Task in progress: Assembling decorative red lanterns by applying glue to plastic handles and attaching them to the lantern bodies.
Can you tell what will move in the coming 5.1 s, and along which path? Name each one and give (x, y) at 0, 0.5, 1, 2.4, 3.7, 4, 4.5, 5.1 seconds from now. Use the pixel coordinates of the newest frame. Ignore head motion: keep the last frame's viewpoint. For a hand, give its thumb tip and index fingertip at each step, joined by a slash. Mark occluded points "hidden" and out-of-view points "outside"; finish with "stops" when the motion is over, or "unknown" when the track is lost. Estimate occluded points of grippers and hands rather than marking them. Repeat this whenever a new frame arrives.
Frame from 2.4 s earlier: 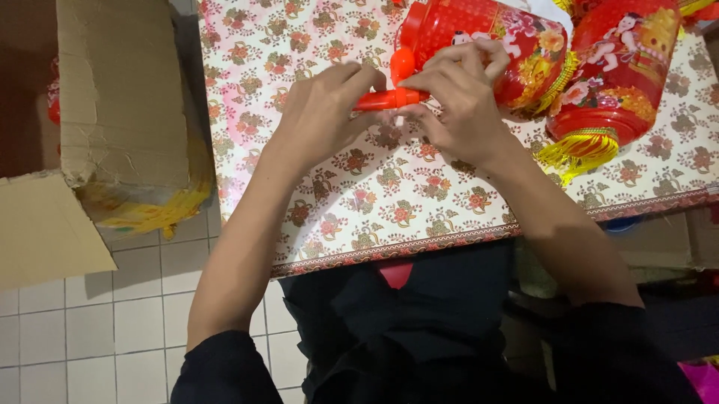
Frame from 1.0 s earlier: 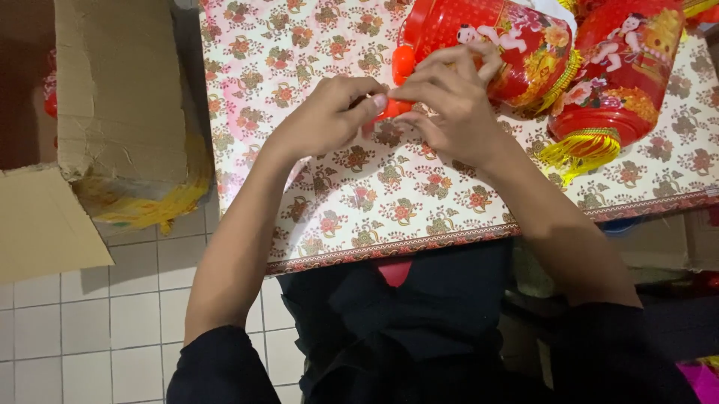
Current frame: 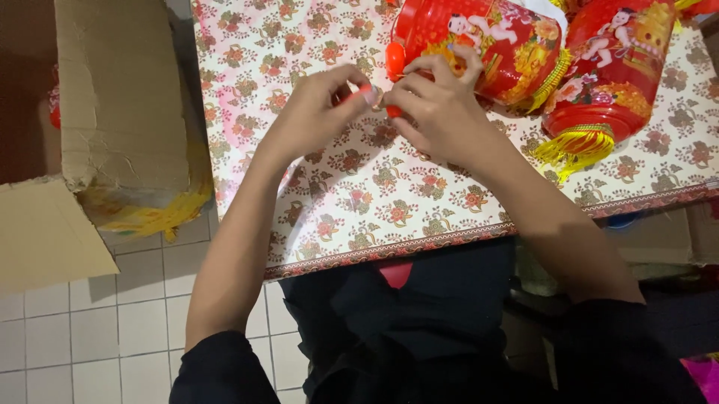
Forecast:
orange-red plastic handle tube: (343, 95) (337, 87) (319, 64) (344, 58) (327, 83) (344, 104) (353, 104) (355, 98)
small orange-red handle cap: (394, 110) (388, 130) (388, 130) (388, 130) (375, 131) (395, 77) (403, 78) (392, 83)
blue and white battery: hidden (386, 103) (375, 112) hidden hidden (399, 113) stops
left hand: (376, 94)/(372, 103) (372, 109)/(382, 94) (339, 58)/(339, 54) (381, 95)/(392, 87) (340, 91)/(339, 65) (369, 129)/(353, 112) (378, 133)/(359, 110) (382, 129)/(367, 94)
right hand: (392, 118)/(388, 102) (384, 114)/(395, 99) (388, 117)/(395, 105) (390, 106)/(384, 96) (370, 137)/(362, 119) (403, 78)/(392, 68) (410, 69)/(411, 68) (403, 79)/(390, 62)

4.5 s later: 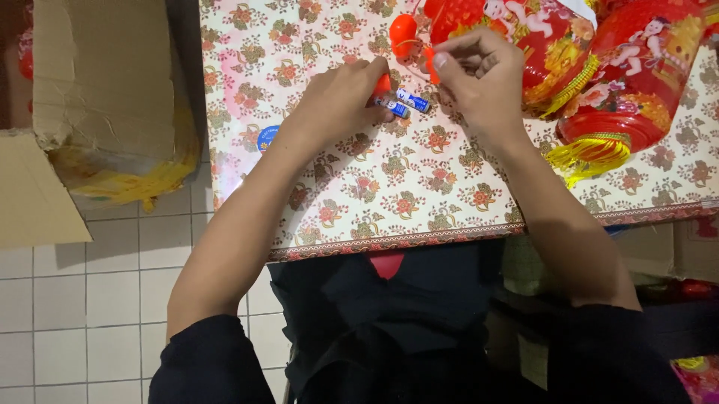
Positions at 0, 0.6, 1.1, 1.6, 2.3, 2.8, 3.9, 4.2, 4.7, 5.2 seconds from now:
orange-red plastic handle tube: (368, 86) (371, 80) (380, 76) (376, 77) (377, 79) (375, 70) (374, 65) (380, 71) (374, 57) (374, 53)
left hand: (391, 120)/(374, 94) (396, 116)/(384, 77) (386, 88)/(406, 53) (404, 74)/(402, 70) (401, 87)/(383, 77) (402, 77)/(395, 54) (408, 75)/(404, 57) (423, 104)/(366, 72) (400, 66)/(391, 44) (412, 58)/(407, 50)
right hand: (437, 55)/(439, 54) (430, 65)/(419, 45) (416, 75)/(429, 50) (422, 82)/(422, 53) (412, 82)/(413, 55) (437, 71)/(430, 66) (435, 70)/(430, 74) (439, 77)/(433, 59) (440, 67)/(438, 59) (444, 66)/(438, 68)

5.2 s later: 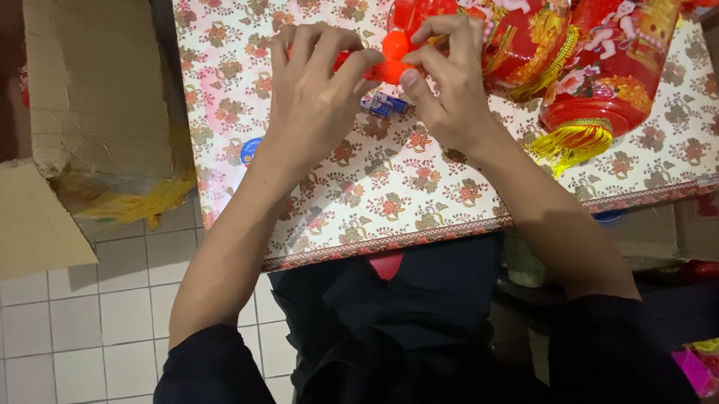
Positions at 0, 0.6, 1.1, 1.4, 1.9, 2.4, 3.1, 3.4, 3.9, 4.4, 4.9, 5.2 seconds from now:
orange-red plastic handle tube: (339, 62) (344, 69) (343, 71) (343, 67) (341, 67) (346, 71) (347, 68) (344, 107) (347, 75) (349, 69) (348, 78) (352, 77)
small orange-red handle cap: (397, 72) (398, 72) (398, 72) (402, 73) (398, 72) (402, 72) (407, 68) (389, 96) (404, 68) (406, 68) (396, 74) (404, 75)
left hand: (380, 63)/(370, 56) (370, 75)/(357, 57) (367, 76)/(361, 57) (378, 81)/(375, 44) (370, 74)/(368, 56) (392, 85)/(364, 25) (389, 79)/(374, 56) (362, 86)/(338, 120) (386, 81)/(372, 57) (372, 76)/(382, 51) (384, 80)/(362, 69) (387, 79)/(374, 65)
right hand: (408, 69)/(407, 70) (392, 80)/(397, 53) (386, 80)/(389, 53) (390, 85)/(390, 59) (391, 80)/(396, 63) (402, 82)/(400, 60) (414, 75)/(409, 58) (382, 102)/(382, 77) (406, 71)/(408, 53) (402, 77)/(400, 49) (391, 74)/(390, 57) (397, 93)/(400, 60)

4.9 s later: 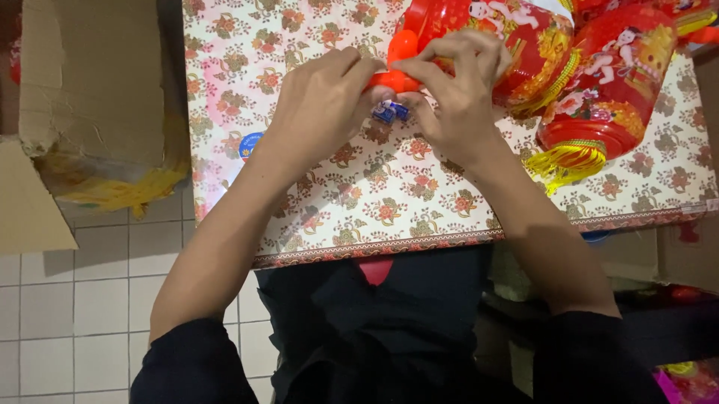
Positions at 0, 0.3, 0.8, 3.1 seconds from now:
red printed lantern with yellow tassel: (501, 43) (501, 43) (490, 27) outside
orange-red plastic handle tube: (357, 81) (361, 80) (330, 39) outside
small orange-red handle cap: (404, 81) (413, 83) (345, 24) hidden
left hand: (393, 86)/(372, 73) (396, 85)/(385, 70) (341, 39)/(344, 47) outside
right hand: (400, 80)/(400, 63) (406, 100)/(409, 68) (429, 54)/outside outside

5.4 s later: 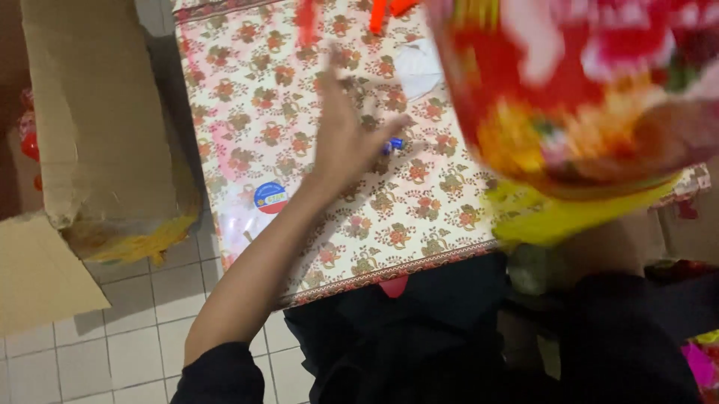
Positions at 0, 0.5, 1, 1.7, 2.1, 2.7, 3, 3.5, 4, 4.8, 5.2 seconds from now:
red printed lantern with yellow tassel: (579, 95) (546, 23) (472, 56) (478, 58) stops
orange-red plastic handle tube: (307, 22) (260, 72) (299, 85) (361, 93) (365, 126) (368, 129) (375, 138) (377, 137) (375, 135) (377, 158) (358, 104)
small orange-red handle cap: hidden (305, 27) (351, 54) (426, 92) (412, 120) (411, 122) (407, 128) (407, 125) (401, 127) (397, 150) (416, 122)
left hand: (417, 115)/(329, 46) (250, 65)/(290, 1) (302, 73)/(333, 50) (377, 90)/(324, 33) (391, 115)/(393, 105) (405, 131)/(388, 107) (390, 128)/(368, 143) (390, 120)/(389, 111) (394, 135)/(382, 112) (391, 144)/(386, 161) (367, 100)/(368, 110)
right hand: outside (604, 27)/outside (500, 76)/(477, 15) (419, 96)/(419, 78) (408, 125)/(411, 106) (405, 137)/(405, 116) (397, 139)/(404, 119) (397, 121)/(401, 110) (397, 129)/(395, 126) (389, 152)/(388, 144) (413, 131)/(411, 122)

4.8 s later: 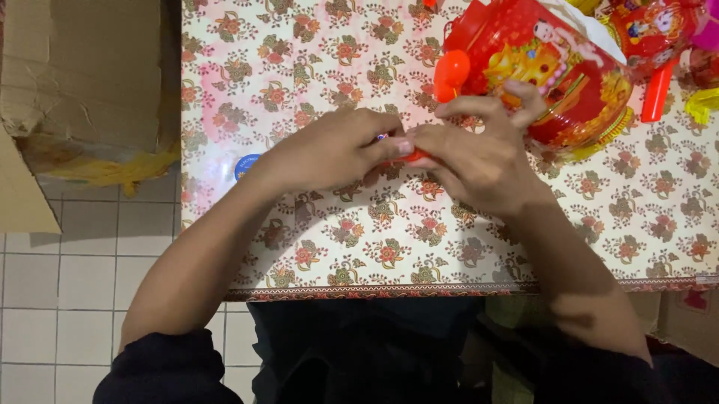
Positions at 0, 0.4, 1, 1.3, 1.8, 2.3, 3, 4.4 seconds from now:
blue and white battery: (412, 145) (412, 145) (412, 145) hidden hidden hidden (420, 143) (436, 128)
orange-red plastic handle tube: (388, 155) (385, 86) (395, 90) (413, 96) (400, 101) (400, 103) (405, 108) (400, 116)
small orange-red handle cap: (415, 155) (448, 130) (434, 110) hidden hidden hidden hidden hidden
left hand: (410, 147)/(397, 164) (397, 87)/(394, 99) (404, 108)/(417, 86) (411, 126)/(438, 118) (409, 106)/(441, 105) (414, 108)/(445, 109) (429, 119)/(442, 91) (423, 132)/(443, 102)
right hand: (405, 156)/(406, 145) (441, 141)/(442, 127) (431, 118)/(428, 94) (433, 141)/(428, 110) (449, 156)/(438, 119) (439, 165)/(436, 117) (418, 158)/(439, 155) (431, 140)/(445, 133)

